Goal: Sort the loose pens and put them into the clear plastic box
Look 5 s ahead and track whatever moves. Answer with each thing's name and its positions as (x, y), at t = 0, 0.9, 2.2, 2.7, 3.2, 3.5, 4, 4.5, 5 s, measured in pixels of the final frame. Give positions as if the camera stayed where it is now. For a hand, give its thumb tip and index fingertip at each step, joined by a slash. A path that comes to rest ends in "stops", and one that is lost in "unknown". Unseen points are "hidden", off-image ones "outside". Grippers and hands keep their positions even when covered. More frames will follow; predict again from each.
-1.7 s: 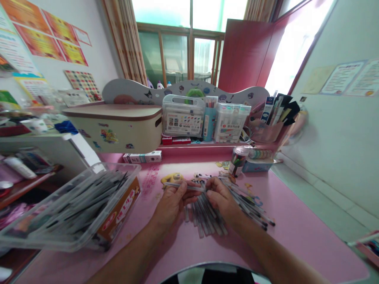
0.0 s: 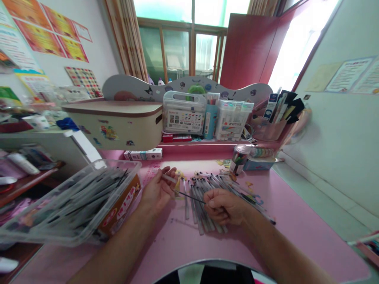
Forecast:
translucent gray pen barrel: (169, 179) (195, 210) hidden hidden hidden hidden hidden hidden hidden
translucent gray pen barrel: (186, 201) (186, 201) (186, 201) (186, 201) (186, 201) (186, 201) (188, 203) (176, 208) (196, 180)
left hand: (162, 171)/(167, 169) (198, 193)/(200, 193) unknown
right hand: (209, 208)/(214, 205) (205, 195)/(196, 194) (213, 188)/(205, 185) (211, 189)/(203, 188) (211, 190)/(203, 187) (211, 190)/(202, 188) (210, 191)/(201, 189) (209, 191)/(200, 190) (204, 189)/(196, 184)

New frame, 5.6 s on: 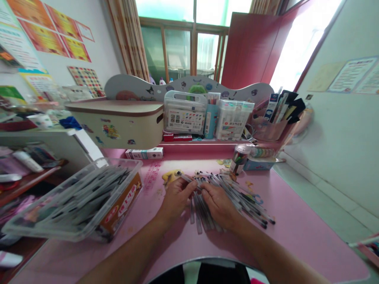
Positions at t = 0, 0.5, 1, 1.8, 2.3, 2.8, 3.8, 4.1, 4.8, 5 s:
translucent gray pen barrel: (190, 181) (187, 181) (186, 181) (188, 193) (186, 191) (186, 180) (185, 180) (184, 180) (178, 177) (176, 177)
thin black pen refill: hidden hidden hidden hidden hidden hidden hidden hidden (199, 189) (200, 197)
left hand: (199, 181)/(197, 188) (196, 182)/(197, 186) (196, 181)/(195, 187) (196, 180)/(192, 175) (197, 187)/(199, 185) (191, 176)/(191, 177) (191, 176)/(191, 179) (190, 175)/(190, 178) (182, 171)/(184, 171) (173, 166)/(173, 165)
right hand: (202, 190)/(196, 198) (199, 191)/(189, 191) (199, 189)/(190, 193) (207, 182)/(202, 184) (206, 179)/(212, 190) (204, 186)/(205, 182) (205, 180)/(204, 193) (202, 188)/(205, 189) (202, 194)/(206, 197) (211, 210)/(212, 209)

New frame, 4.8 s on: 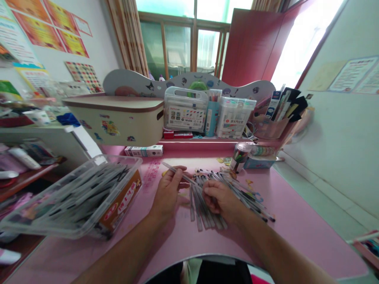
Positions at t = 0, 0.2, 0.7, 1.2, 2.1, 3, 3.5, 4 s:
translucent gray pen barrel: (179, 174) (177, 174) (172, 173) (194, 197) (191, 201) hidden hidden hidden
thin black pen refill: (200, 186) (200, 194) (197, 177) (189, 179) (187, 188) hidden hidden hidden
left hand: (183, 168)/(185, 169) (174, 164)/(174, 163) (172, 166)/(179, 165) (194, 181)/(194, 180) (195, 184)/(198, 183) unknown
right hand: (203, 192)/(206, 194) (211, 207)/(212, 207) (210, 202)/(214, 201) (209, 188)/(203, 187) (211, 187)/(203, 179) (213, 185)/(206, 181) stops

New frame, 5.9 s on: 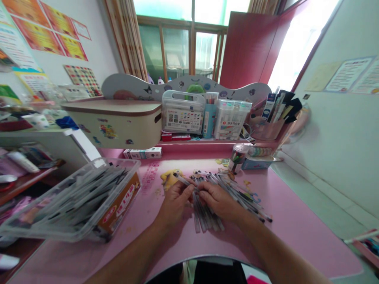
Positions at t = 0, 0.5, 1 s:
left hand: (195, 185)/(195, 185) (196, 187)/(196, 193) (188, 180)/(189, 183)
right hand: (200, 193)/(196, 198) (195, 194)/(188, 202) (199, 187)/(193, 190)

